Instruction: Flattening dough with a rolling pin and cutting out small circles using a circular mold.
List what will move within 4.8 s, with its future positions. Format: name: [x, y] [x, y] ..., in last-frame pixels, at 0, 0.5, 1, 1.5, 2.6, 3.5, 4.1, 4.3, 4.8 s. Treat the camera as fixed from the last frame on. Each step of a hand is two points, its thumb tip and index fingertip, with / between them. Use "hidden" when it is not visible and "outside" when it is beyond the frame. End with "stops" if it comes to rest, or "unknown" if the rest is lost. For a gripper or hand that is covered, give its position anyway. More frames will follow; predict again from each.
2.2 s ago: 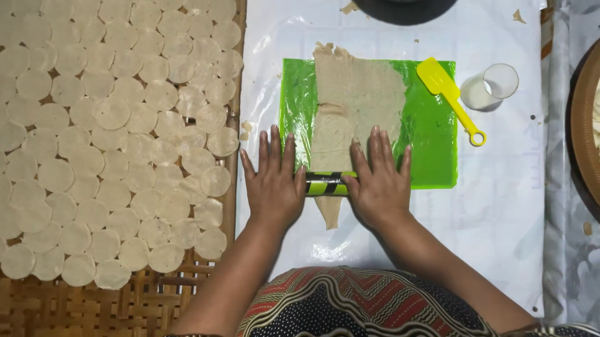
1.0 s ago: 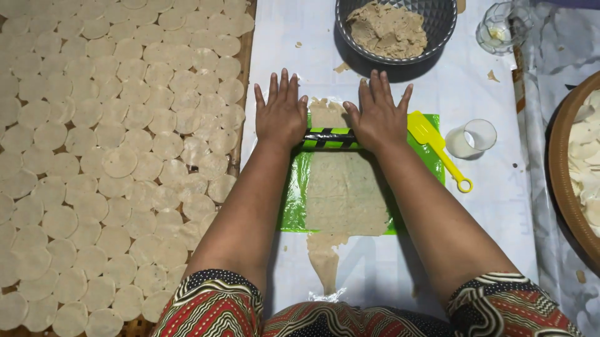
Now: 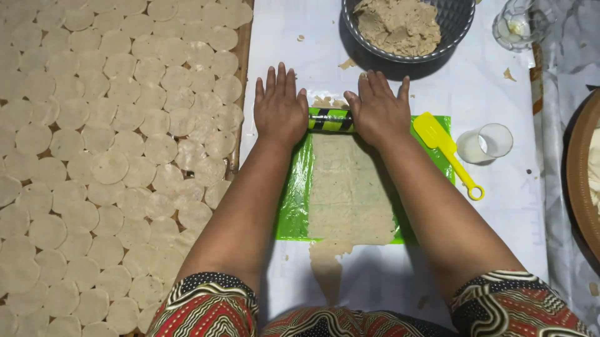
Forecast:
green and black striped rolling pin: [332, 120] [332, 131] [338, 111] [352, 172] [419, 217] [444, 207] stops
yellow plastic spatula: [447, 153] [447, 153] [447, 153] [447, 153] [447, 153] [484, 159] [354, 249] [381, 255] [399, 166]
left hand: [304, 91]/[292, 74] [305, 111]/[293, 89] [303, 72]/[285, 51] [325, 130]/[299, 93] [351, 298]/[347, 260] [355, 297]/[350, 267] [351, 295]/[349, 269] [349, 295]/[347, 268] [343, 285]/[344, 265]
right hand: [346, 93]/[362, 78] [343, 124]/[366, 98] [350, 129]/[360, 99] [372, 187]/[380, 161] [439, 253]/[457, 231] [490, 190]/[492, 182] [369, 241]/[366, 242] [402, 247]/[396, 247] [434, 170]/[416, 156]

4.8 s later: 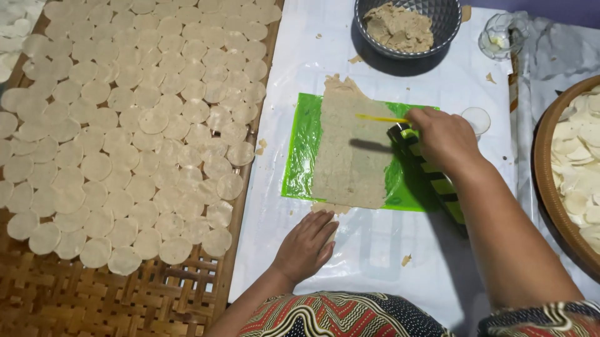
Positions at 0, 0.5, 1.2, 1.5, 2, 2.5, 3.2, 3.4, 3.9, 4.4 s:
green and black striped rolling pin: [430, 178] [430, 178] [430, 178] [430, 178] [430, 178] [430, 178] [424, 166] [428, 172] [423, 183] [327, 163]
yellow plastic spatula: [394, 120] [348, 90] [424, 99] [425, 109] [418, 110] stops
ragged dough scrap: hidden [343, 84] [343, 84] [343, 84] [336, 84] [313, 156] [312, 152] [313, 149] hidden hidden
tapered dough scrap: [326, 209] [326, 209] [326, 209] [326, 209] [308, 218] [312, 223] [307, 182] [310, 174] hidden hidden
left hand: [332, 242]/[335, 223] [332, 240]/[337, 222] [330, 240]/[336, 222] [315, 229]/[325, 213] [293, 215]/[301, 200] [310, 225]/[311, 212] [294, 176]/[304, 157] [307, 161]/[306, 152] [333, 168]/[324, 139] [300, 130]/[303, 106]
right hand: [427, 135]/[410, 122] [355, 97]/[361, 97] [425, 108]/[437, 104] [371, 92]/[371, 83] [345, 93]/[351, 85] [323, 150]/[314, 146] [421, 161]/[424, 152] [432, 173]/[446, 167] [429, 214]/[452, 196] [350, 190]/[353, 160]

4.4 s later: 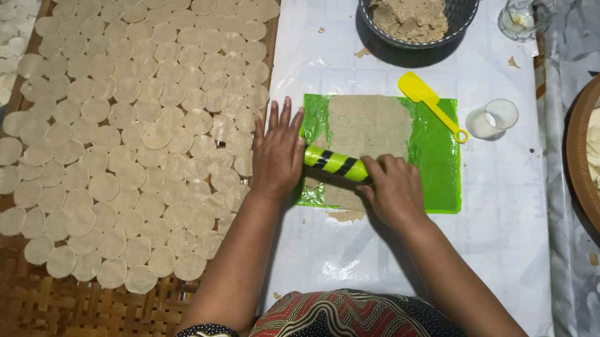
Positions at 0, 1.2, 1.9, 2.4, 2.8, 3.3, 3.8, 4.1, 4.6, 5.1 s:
green and black striped rolling pin: [335, 164] [337, 152] [325, 213] [334, 157] [325, 114] [332, 103] [324, 72] [327, 62] [324, 91] [332, 115]
left hand: [301, 136]/[302, 109] [312, 114]/[295, 93] [294, 209]/[289, 182] [299, 155]/[290, 131] [299, 83]/[290, 66] [291, 99]/[282, 78] [292, 35]/[275, 16] [275, 55]/[276, 26] [294, 125]/[280, 100] [297, 130]/[280, 100]
right hand: [361, 191]/[362, 159] [365, 125]/[377, 109] [351, 225]/[353, 196] [341, 171]/[359, 146] [344, 96]/[354, 78] [319, 119]/[342, 94] [339, 94]/[356, 75] [357, 111]/[356, 78] [335, 151]/[343, 119] [329, 153]/[348, 117]

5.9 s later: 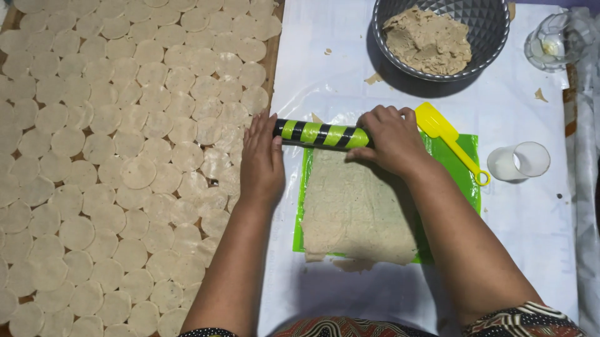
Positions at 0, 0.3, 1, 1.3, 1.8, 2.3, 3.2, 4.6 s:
green and black striped rolling pin: [332, 136] [356, 87] [342, 134] [339, 115] [342, 192] [339, 221] [355, 222] [336, 170]
yellow plastic spatula: [451, 140] [451, 140] [451, 140] [451, 140] [451, 140] [451, 140] [451, 140] [448, 157]
left hand: [277, 136]/[275, 115] [278, 129]/[282, 108] [306, 100]/[295, 83] [289, 50]/[276, 33] [317, 137]/[293, 111] [308, 203]/[300, 176] [325, 212]/[312, 179] [315, 202]/[299, 173]
right hand: [348, 158]/[361, 128] [383, 125]/[395, 104] [344, 117]/[363, 104] [343, 136]/[358, 109] [350, 211]/[359, 179] [357, 204]/[365, 182] [384, 238]/[384, 210] [454, 168]/[456, 155]

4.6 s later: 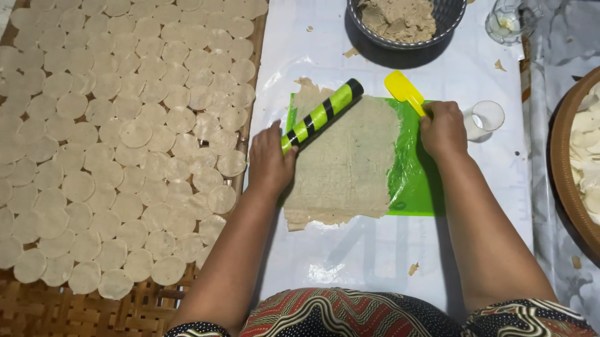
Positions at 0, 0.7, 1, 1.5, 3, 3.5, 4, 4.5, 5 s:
green and black striped rolling pin: [315, 120] [309, 113] [303, 126] [303, 126] [303, 126] [303, 126] [303, 126] [303, 126] [295, 121]
yellow plastic spatula: [416, 103] [401, 131] [325, 214] [344, 213] [408, 219] [498, 206] [500, 210] [505, 214] [505, 214]
thin dough strip: hidden hidden [304, 225] [304, 225] [321, 207] [401, 170] [393, 179] stops
left hand: [295, 151]/[280, 123] [265, 145]/[273, 154] [271, 191]/[268, 198] [298, 236]/[289, 225] [315, 208]/[318, 191] [391, 175]/[401, 164] [334, 154]/[332, 126] [321, 172]/[364, 155] [285, 150]/[264, 122]
right hand: [426, 122]/[428, 110] [403, 147]/[408, 140] [337, 221]/[336, 219] [359, 217]/[351, 218] [412, 233]/[412, 240] [501, 221]/[498, 218] [500, 224]/[511, 207] [334, 238]/[317, 189] [463, 125]/[469, 100]

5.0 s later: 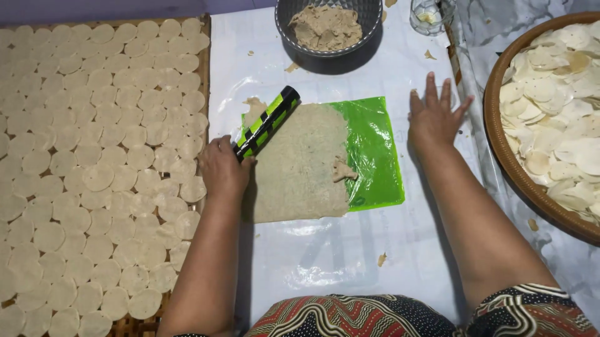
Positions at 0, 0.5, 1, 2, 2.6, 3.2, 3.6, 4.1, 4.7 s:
green and black striped rolling pin: [257, 134] [340, 167] [342, 170] [337, 150] [336, 174] [337, 200] [335, 209] [328, 136] [327, 124]
left hand: [252, 162]/[229, 139] [310, 187]/[310, 157] [319, 168]/[314, 143] [315, 123]/[306, 104] [314, 171]/[307, 151] [316, 193]/[306, 163] [292, 217]/[299, 193] [306, 117]/[294, 97] [298, 130]/[285, 105]
right hand: [412, 116]/[413, 93] [365, 185]/[361, 143] [354, 171]/[365, 142] [355, 120]/[368, 100] [358, 171]/[370, 155] [358, 183]/[366, 160] [370, 219]/[371, 196] [341, 118]/[361, 101] [331, 138]/[356, 115]

